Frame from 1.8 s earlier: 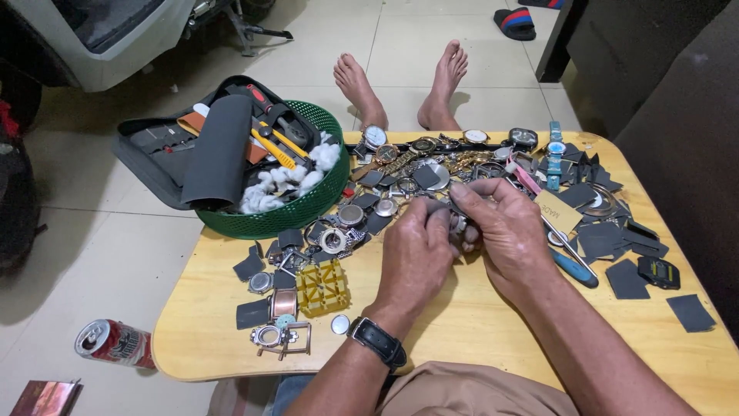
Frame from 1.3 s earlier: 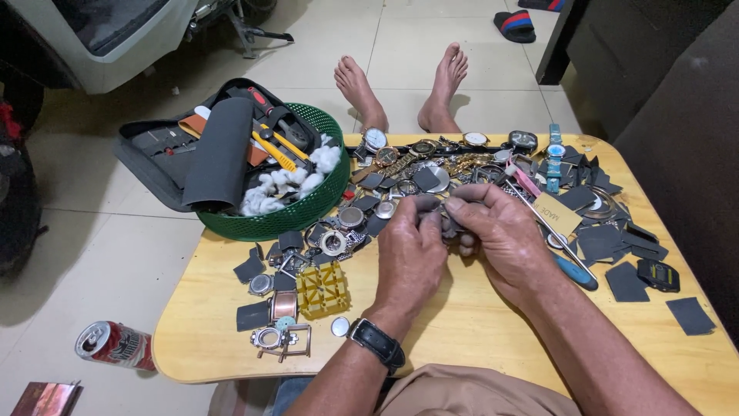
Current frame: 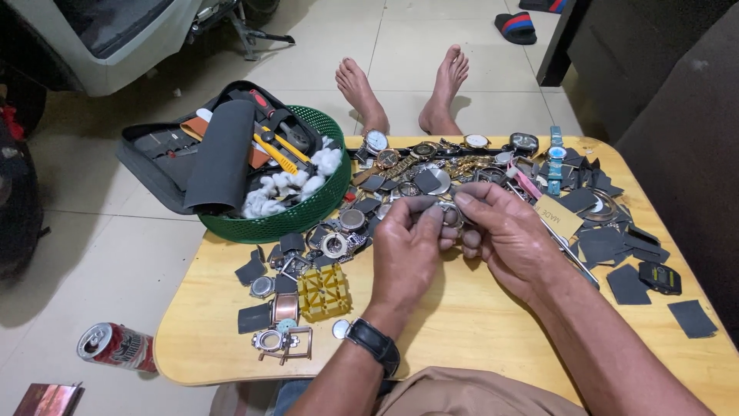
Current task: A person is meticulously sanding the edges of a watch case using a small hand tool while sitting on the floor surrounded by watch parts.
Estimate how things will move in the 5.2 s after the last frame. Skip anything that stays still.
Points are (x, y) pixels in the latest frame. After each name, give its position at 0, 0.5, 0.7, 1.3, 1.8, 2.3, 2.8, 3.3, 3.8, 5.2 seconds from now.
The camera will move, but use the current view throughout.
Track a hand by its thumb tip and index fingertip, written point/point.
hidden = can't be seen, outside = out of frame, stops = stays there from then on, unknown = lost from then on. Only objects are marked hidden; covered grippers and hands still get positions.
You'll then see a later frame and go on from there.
silver metal watch case: (449, 215) (449, 222) (456, 222) (441, 213) (456, 218) (449, 224) (450, 223) (447, 221) (454, 231) (458, 231)
left hand: (433, 210)/(435, 201) (439, 216)/(443, 206) (449, 221)/(455, 213) (425, 209)/(428, 203) (442, 216)/(440, 209) (433, 214)/(440, 213) (432, 212)/(446, 215) (434, 223)/(427, 194) (432, 228)/(431, 194) (439, 226)/(436, 203)
right hand: (462, 197)/(460, 188) (458, 201)/(462, 190) (457, 195)/(462, 191) (458, 201)/(460, 191) (468, 191)/(475, 186) (456, 203)/(465, 191) (453, 202)/(460, 195) stops

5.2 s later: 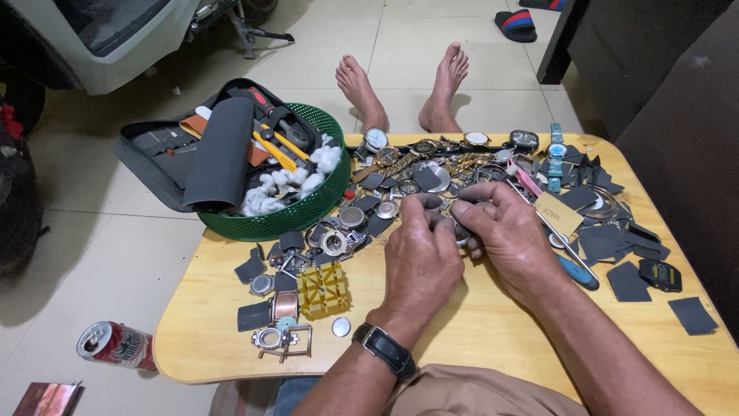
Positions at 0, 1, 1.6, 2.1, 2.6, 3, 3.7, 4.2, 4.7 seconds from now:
silver metal watch case: (457, 229) (450, 227) (451, 228) (451, 225) (459, 224) (446, 222) (445, 211) (450, 220) (446, 218)
small dark sandpaper square: (461, 225) (458, 230) (457, 221) (460, 225) (466, 211) (454, 230) (449, 228) (454, 208) (451, 223)
left hand: (438, 224)/(436, 201) (437, 228)/(429, 200) (436, 228)/(446, 217) (433, 222)/(436, 209) (440, 221)/(444, 217) (431, 215)/(439, 213) (428, 212)/(434, 208) (433, 216)/(440, 216) (430, 219)/(436, 214)
right hand: (452, 205)/(460, 193) (453, 211)/(460, 196) (457, 207)/(465, 191) (459, 206)/(465, 193) (471, 197)/(478, 187) (459, 208)/(467, 192) (451, 210)/(458, 198) (455, 192)/(461, 187) (449, 201)/(459, 195)

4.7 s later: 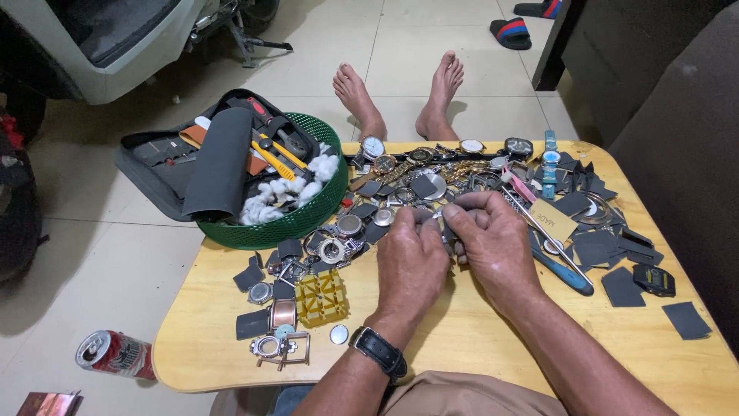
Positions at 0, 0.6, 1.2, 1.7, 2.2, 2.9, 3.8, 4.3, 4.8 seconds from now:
small dark sandpaper square: (448, 230) (447, 229) (446, 241) (461, 218) (454, 231) (453, 228) (448, 234) (448, 229) (452, 221)
right hand: (446, 209)/(456, 203) (450, 208)/(457, 203) (447, 213)/(452, 204) (470, 200)/(477, 191) (456, 211)/(465, 202) (460, 209)/(463, 208) (453, 213)/(457, 210) (453, 209)/(456, 205) (456, 204)/(459, 200)

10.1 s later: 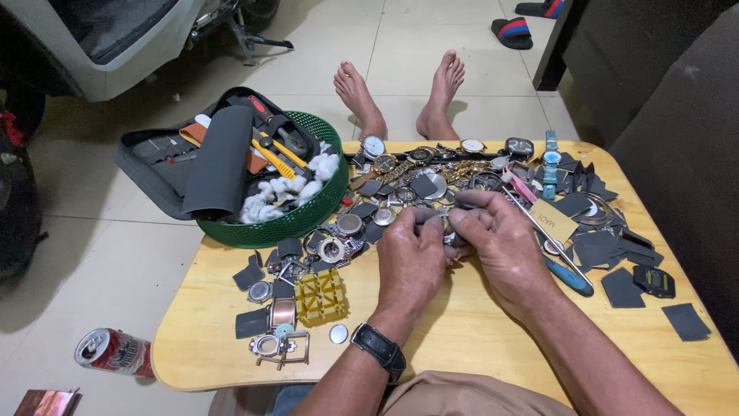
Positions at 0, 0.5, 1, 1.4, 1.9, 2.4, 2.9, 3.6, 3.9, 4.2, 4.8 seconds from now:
small dark sandpaper square: (456, 232) (454, 218) (451, 232) (453, 240) (462, 219) (455, 231) (459, 223) (463, 210) (460, 214) (463, 213) (461, 230)
left hand: (436, 224)/(443, 222) (436, 225)/(427, 202) (432, 223)/(427, 205) (427, 221)/(423, 200) (440, 226)/(436, 202) (431, 224)/(439, 210) (438, 227)/(442, 213) (444, 226)/(446, 214) (444, 222)/(445, 212) (449, 225)/(450, 214) (439, 221)/(440, 213)
right hand: (453, 212)/(460, 193) (454, 206)/(464, 198) (444, 220)/(454, 202) (449, 223)/(457, 205) (464, 206)/(470, 194) (457, 209)/(466, 205) (463, 199)/(477, 199) (475, 197)/(481, 192) (470, 200)/(475, 192) (472, 199)/(478, 192) (458, 205)/(458, 196)

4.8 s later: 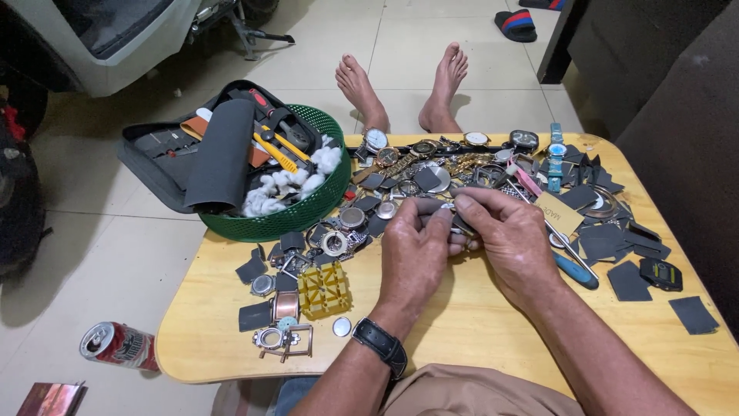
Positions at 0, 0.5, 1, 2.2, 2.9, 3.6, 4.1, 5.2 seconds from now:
silver metal watch case: (454, 218) (460, 221) (455, 219) (429, 208) (436, 210) (437, 202) stops
small dark sandpaper square: (463, 223) (464, 205) (463, 222) (469, 228) (467, 264) stops
blue-handled sanding tool: (574, 269) (574, 269) (574, 269) (574, 269) (517, 228) (484, 222) (499, 223) (498, 222)
left hand: (441, 214)/(443, 206) (445, 215)/(441, 198) (438, 211)/(444, 209) (420, 208)/(426, 202) (422, 205)/(430, 201) (423, 194)/(427, 186) (422, 193)/(425, 185) (429, 193)/(431, 184)
right hand: (461, 199)/(460, 189) (468, 189)/(478, 186) (465, 201)/(475, 189) (470, 213)/(477, 207) (536, 208)/(545, 205) (467, 218)/(461, 203) (487, 216)/(482, 205) (488, 218)/(482, 209)

